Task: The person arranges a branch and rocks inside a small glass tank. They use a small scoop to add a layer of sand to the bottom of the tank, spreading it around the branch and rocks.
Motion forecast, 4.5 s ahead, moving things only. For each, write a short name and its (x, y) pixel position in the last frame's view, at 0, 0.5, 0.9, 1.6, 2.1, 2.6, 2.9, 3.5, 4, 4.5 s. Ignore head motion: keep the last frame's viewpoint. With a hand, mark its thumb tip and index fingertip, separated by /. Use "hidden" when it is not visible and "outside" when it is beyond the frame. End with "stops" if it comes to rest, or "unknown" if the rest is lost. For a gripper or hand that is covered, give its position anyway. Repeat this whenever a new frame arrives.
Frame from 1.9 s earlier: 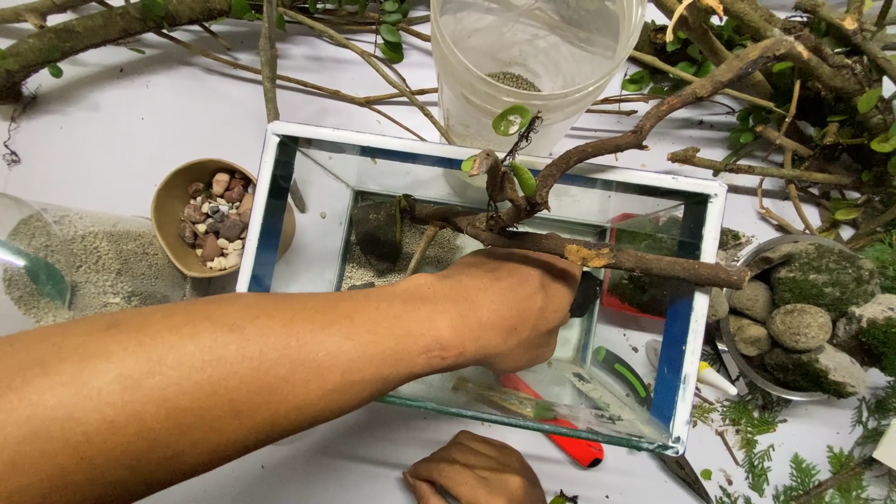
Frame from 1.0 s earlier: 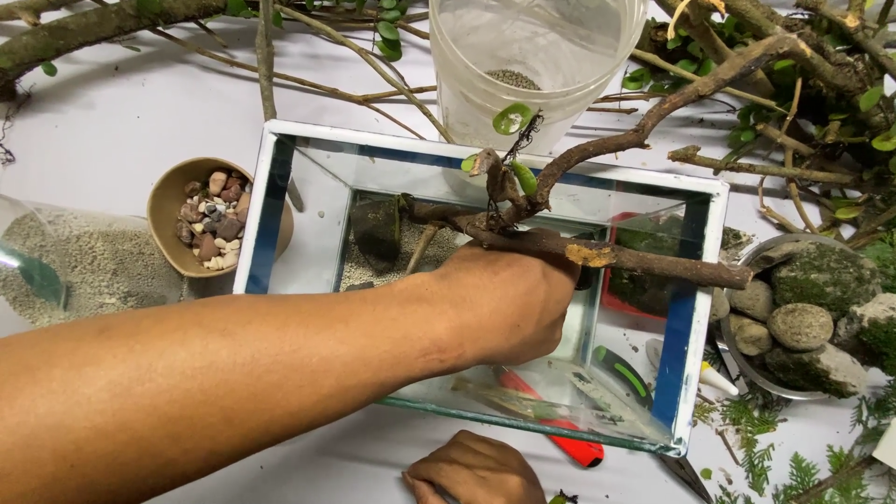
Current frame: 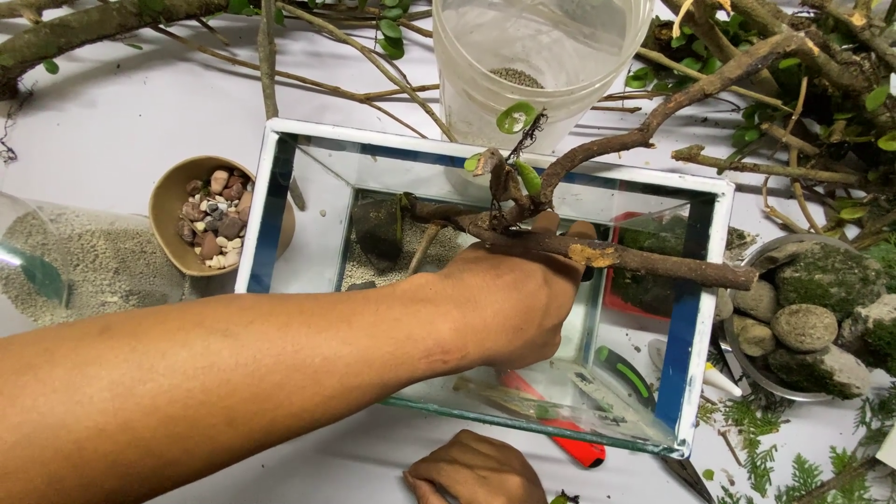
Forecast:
black rock: (587, 272) (584, 276) (582, 279) (584, 279) (587, 272) (578, 236) stops
left hand: (540, 321)/(552, 297) (532, 323)/(554, 301) (504, 326)/(530, 310) (488, 331)/(495, 325) (536, 330)/(541, 332) (533, 331)/(553, 307) (542, 334)/(555, 306) (536, 324)/(567, 292) (536, 326)/(548, 321) (532, 327)/(545, 318)

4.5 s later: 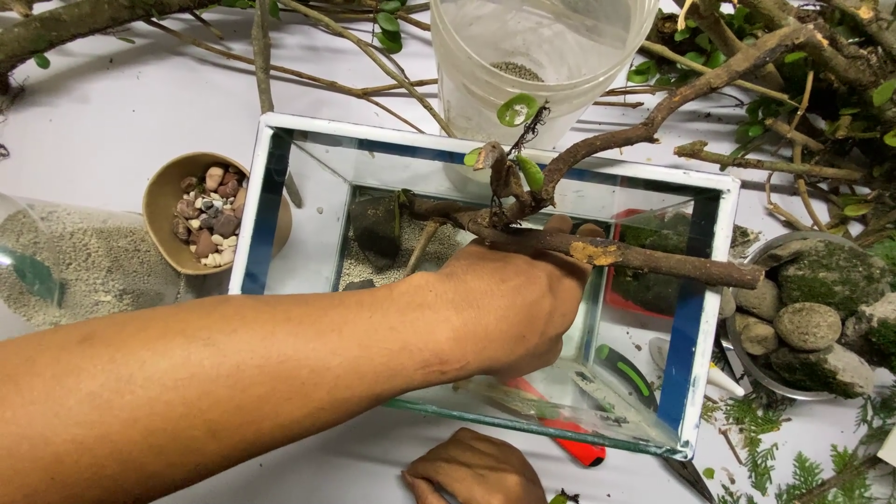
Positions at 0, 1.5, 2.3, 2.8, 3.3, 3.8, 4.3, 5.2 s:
left hand: (532, 325)/(545, 316) (510, 334)/(544, 328) (531, 317)/(547, 312) (518, 331)/(534, 318) (522, 342)/(546, 305) (513, 321)/(546, 309) (515, 332)/(536, 323) (518, 337)/(547, 294)

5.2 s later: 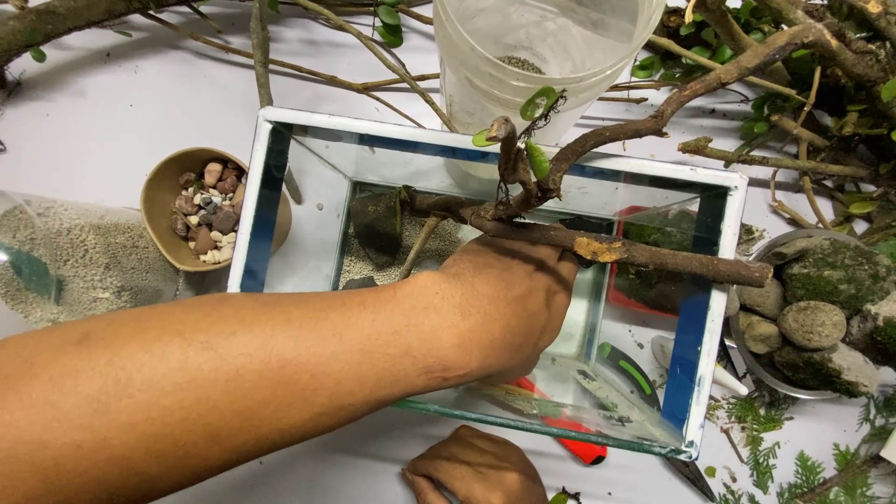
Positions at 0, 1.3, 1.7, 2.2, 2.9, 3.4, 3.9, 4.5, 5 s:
left hand: (520, 336)/(548, 292) (512, 354)/(559, 293) (486, 366)/(537, 311) (490, 369)/(537, 315) (513, 350)/(548, 305) (522, 335)/(545, 308) (546, 397)/(528, 370) (297, 437)/(277, 424) (291, 409)/(307, 408)
right hand: (406, 467)/(409, 474) (407, 465)/(410, 474) (407, 466)/(409, 475) (407, 467)/(409, 474) (408, 465)/(410, 472) (409, 464)/(411, 473) (413, 482)/(407, 481) (404, 485)/(408, 486) (408, 475)/(412, 479)

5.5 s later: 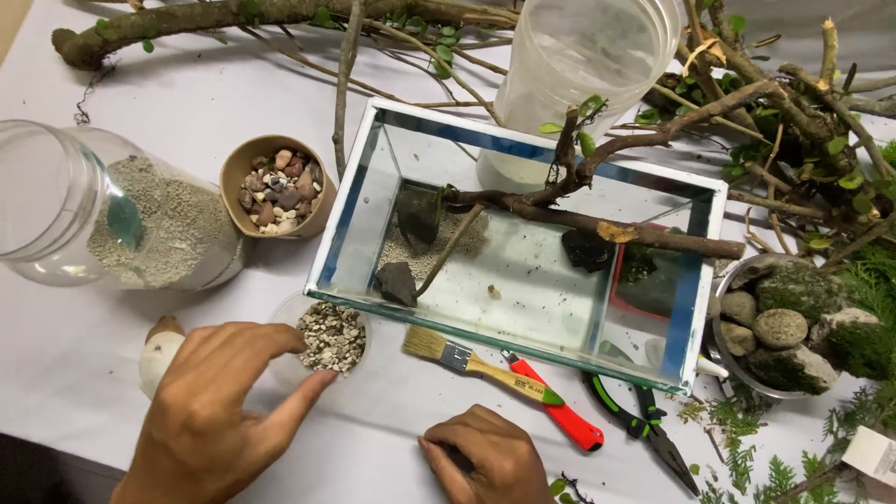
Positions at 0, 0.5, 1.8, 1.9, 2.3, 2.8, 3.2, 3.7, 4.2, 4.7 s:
small clear plastic cup of gravel: (326, 340) (326, 340) (397, 398) (400, 397) (411, 391) (454, 406) (479, 416) (478, 410) stops
thin metal spoon: hidden hidden hidden hidden (753, 408) (631, 423) (514, 436) (498, 424) (497, 421) (492, 420)
left hand: (324, 372)/(305, 346) (284, 337)/(274, 333) (427, 430)/(365, 366) (431, 428)/(373, 367) (441, 422)/(386, 363) (460, 454)/(437, 361) (491, 477)/(471, 376) (488, 473)/(472, 371) (490, 472)/(473, 372) (486, 466)/(474, 370)
right hand: (422, 438)/(425, 440) (422, 447)/(434, 447) (723, 397)/(736, 406) (733, 404)/(741, 408) (795, 429)/(812, 437) outside/(676, 494) (515, 455)/(530, 465) (494, 426)/(503, 421) (494, 420)/(507, 417) (490, 418)/(500, 412)

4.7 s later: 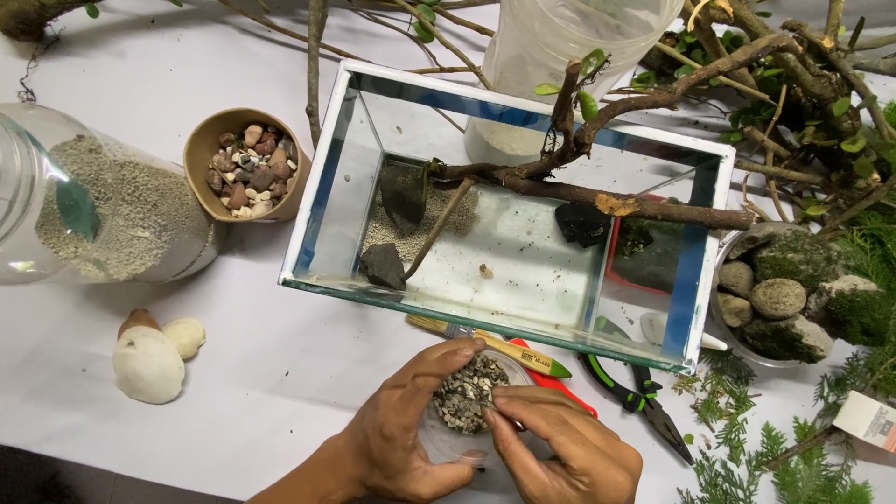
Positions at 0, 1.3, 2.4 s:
small clear plastic cup of gravel: (473, 398) (474, 396) (329, 363)
thin metal spoon: (487, 406) (496, 400) (315, 312)
left hand: (483, 452)/(467, 357) (487, 455)/(466, 352) (351, 405)/(294, 324)
right hand: (486, 405)/(496, 399) (512, 405)/(513, 402) (481, 421)/(495, 406)

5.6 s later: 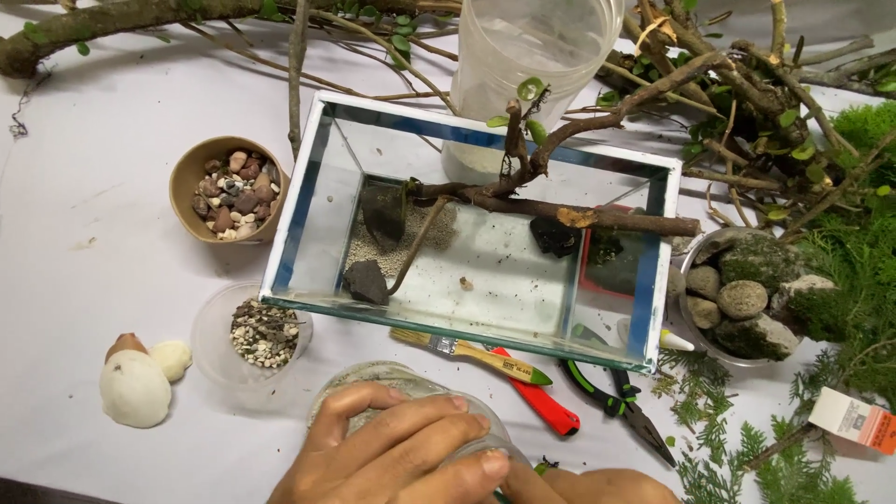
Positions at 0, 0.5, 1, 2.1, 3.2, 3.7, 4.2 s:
teal plastic scoop: hidden hidden hidden (500, 472) (500, 479) (533, 467) (594, 330)
left hand: (486, 476)/(508, 454) (510, 478)/(526, 433) (529, 477)/(550, 460) (474, 475)/(497, 431) (429, 487)/(466, 409) outside/(428, 383) (379, 475)/(403, 374)

